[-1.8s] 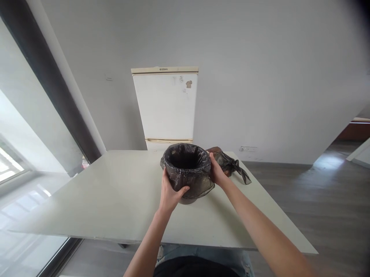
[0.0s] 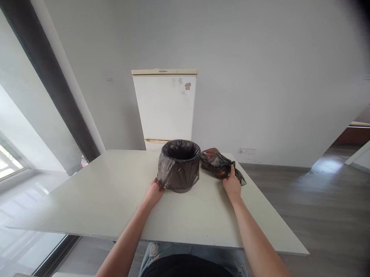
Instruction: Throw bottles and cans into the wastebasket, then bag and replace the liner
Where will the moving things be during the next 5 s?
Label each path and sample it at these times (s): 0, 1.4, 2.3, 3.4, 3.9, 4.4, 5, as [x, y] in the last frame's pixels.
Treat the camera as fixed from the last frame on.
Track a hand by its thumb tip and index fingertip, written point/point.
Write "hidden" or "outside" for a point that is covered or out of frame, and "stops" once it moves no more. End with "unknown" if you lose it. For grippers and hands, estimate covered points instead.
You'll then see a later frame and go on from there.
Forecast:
loose black plastic trash bag: [220, 165] [238, 179] [207, 197] [201, 202] [197, 202] [199, 209] [200, 212]
left hand: [137, 189]/[139, 190] [148, 188]/[147, 179] [139, 183]/[138, 179] [159, 183]/[160, 185] [135, 179]/[138, 180] [133, 178]/[135, 180] [154, 197]/[152, 190]
right hand: [202, 179]/[209, 168] [231, 174]/[241, 172] [204, 182]/[206, 174] [178, 187]/[181, 173] [205, 172]/[202, 172] [189, 174]/[189, 181] [180, 166]/[180, 174]

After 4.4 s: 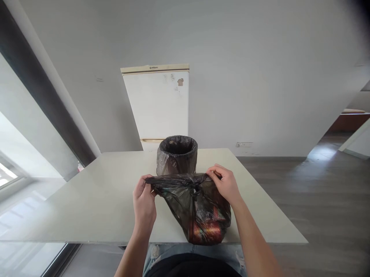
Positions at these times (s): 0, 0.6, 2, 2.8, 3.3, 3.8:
clear water bottle with teal cap: hidden hidden [184, 205] [186, 206] [177, 195] [133, 179]
left hand: [129, 179]/[131, 181] [152, 197]/[150, 190] [135, 197]/[139, 193] [141, 210]/[146, 204] [137, 197]/[141, 192] [83, 180]/[69, 168]
right hand: [186, 171]/[186, 178] [177, 164]/[177, 171] [210, 170]/[211, 169] [201, 173]/[201, 176] stops

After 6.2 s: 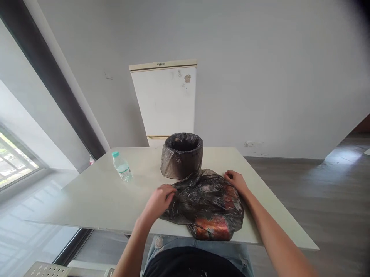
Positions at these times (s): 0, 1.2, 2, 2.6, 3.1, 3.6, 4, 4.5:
clear water bottle with teal cap: hidden [191, 187] [183, 184] [112, 180] [111, 180] stops
left hand: [147, 194]/[153, 193] [157, 189]/[159, 184] [150, 182]/[149, 179] [87, 166]/[82, 163] [98, 175]/[77, 170] [100, 187]/[83, 186] [87, 184]/[78, 184] [162, 194]/[166, 197]

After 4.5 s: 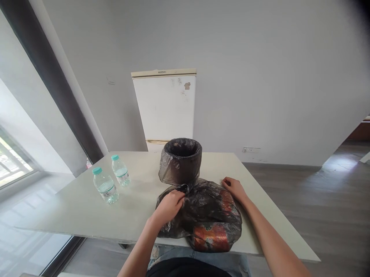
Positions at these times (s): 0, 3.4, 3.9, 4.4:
loose black plastic trash bag: [202, 213] hidden [203, 224] [204, 211]
orange soda can: [211, 237] hidden [207, 235] [186, 198]

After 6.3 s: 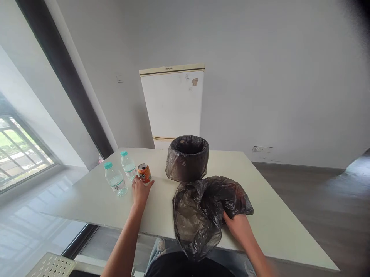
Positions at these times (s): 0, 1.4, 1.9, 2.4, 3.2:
orange soda can: [232, 192] hidden hidden [216, 193] [139, 180]
right hand: [200, 211]/[199, 216] [196, 220]/[197, 204] [195, 221]/[196, 210] [205, 206]/[200, 205] [206, 205]/[203, 211]

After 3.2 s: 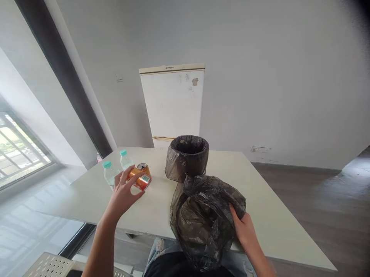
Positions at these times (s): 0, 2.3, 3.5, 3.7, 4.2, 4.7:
loose black plastic trash bag: [206, 218] [200, 226] [224, 213] [238, 219] [245, 221] [240, 206]
orange soda can: [139, 179] [132, 187] stops
left hand: [117, 189]/[120, 176] [138, 194]/[141, 197] [152, 168]/[150, 163] [175, 202]/[172, 189] outside/[226, 234] [194, 230]/[195, 228]

